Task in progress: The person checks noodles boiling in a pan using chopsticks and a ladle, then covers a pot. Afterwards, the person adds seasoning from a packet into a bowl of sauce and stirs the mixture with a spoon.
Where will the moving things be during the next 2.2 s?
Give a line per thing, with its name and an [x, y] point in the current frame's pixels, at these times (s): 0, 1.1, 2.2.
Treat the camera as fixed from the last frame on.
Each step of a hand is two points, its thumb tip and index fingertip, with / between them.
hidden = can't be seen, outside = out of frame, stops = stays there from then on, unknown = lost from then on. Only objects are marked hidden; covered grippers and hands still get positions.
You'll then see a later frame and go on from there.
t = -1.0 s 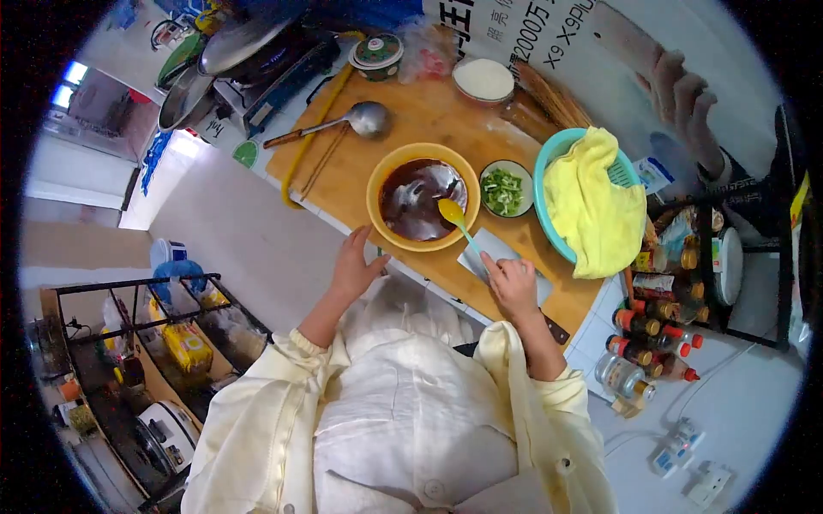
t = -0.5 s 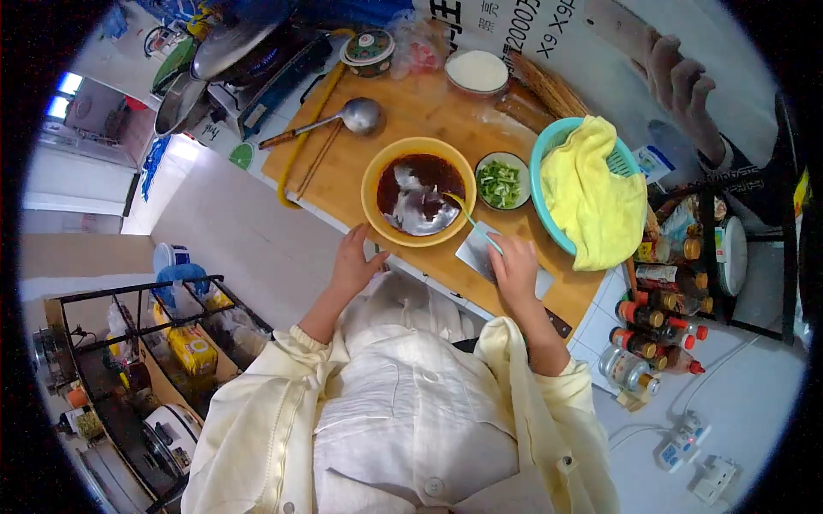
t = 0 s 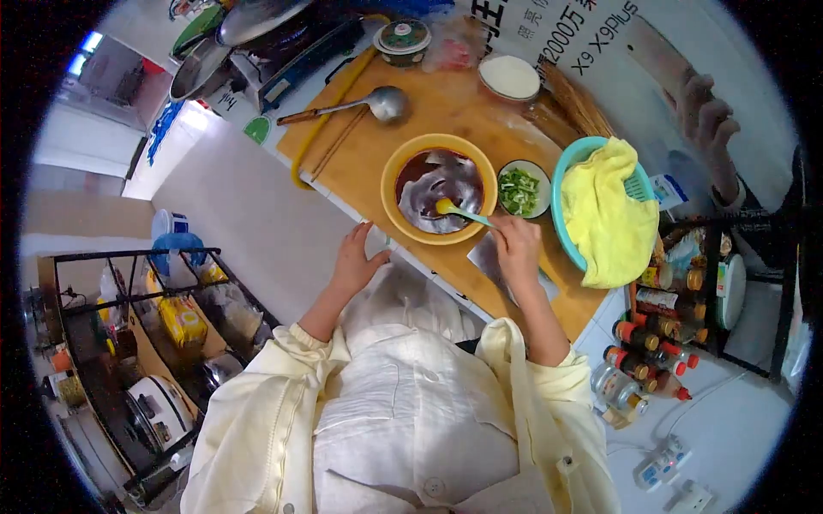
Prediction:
left hand: [386, 255]/[368, 223] [380, 235]/[370, 203] [383, 238]/[372, 207]

